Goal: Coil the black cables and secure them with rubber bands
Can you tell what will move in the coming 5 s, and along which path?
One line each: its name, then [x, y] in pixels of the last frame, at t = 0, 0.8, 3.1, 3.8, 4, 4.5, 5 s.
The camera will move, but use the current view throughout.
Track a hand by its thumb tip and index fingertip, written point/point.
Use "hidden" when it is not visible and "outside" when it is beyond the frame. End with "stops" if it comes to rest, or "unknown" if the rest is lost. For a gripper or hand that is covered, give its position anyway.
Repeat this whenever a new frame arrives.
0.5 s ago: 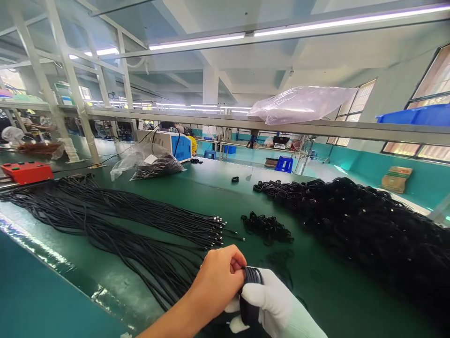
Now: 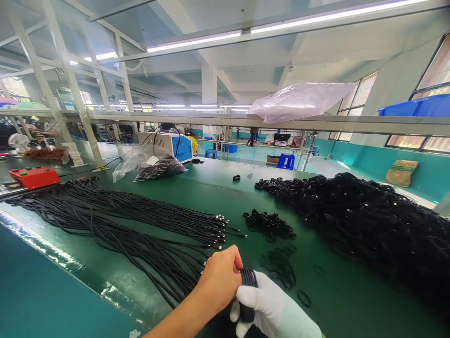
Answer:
black cable: [247, 293] [301, 252] [263, 281] [285, 276] [276, 274] [266, 284] [259, 272]
left hand: [235, 280]/[237, 274] [243, 250]/[244, 254] [266, 318]/[266, 277] [255, 273]/[257, 275] [255, 259]/[258, 245] [248, 266]/[268, 265] [246, 257]/[260, 255]
right hand: [238, 292]/[228, 292] [296, 234]/[287, 235] [239, 280]/[237, 258] [288, 308]/[273, 269] [269, 286]/[257, 262] [269, 273]/[251, 277] [267, 256]/[247, 266]

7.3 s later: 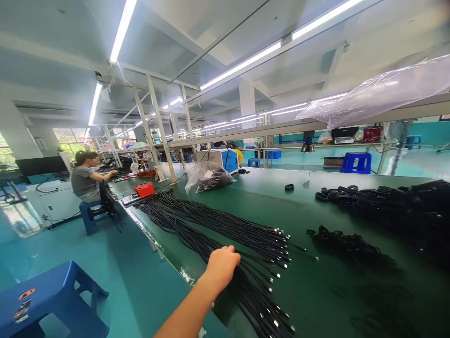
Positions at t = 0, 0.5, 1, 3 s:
black cable: [236, 263] [283, 260] [291, 255] outside
left hand: [231, 265]/[235, 268] [251, 246]/[257, 246] [251, 237]/[253, 238] outside

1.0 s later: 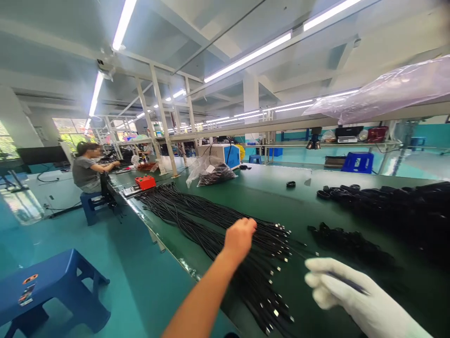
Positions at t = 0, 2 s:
black cable: [295, 250] outside
left hand: [254, 231]/[256, 233] outside
right hand: [325, 270]/[312, 268] [323, 295]/[305, 288]

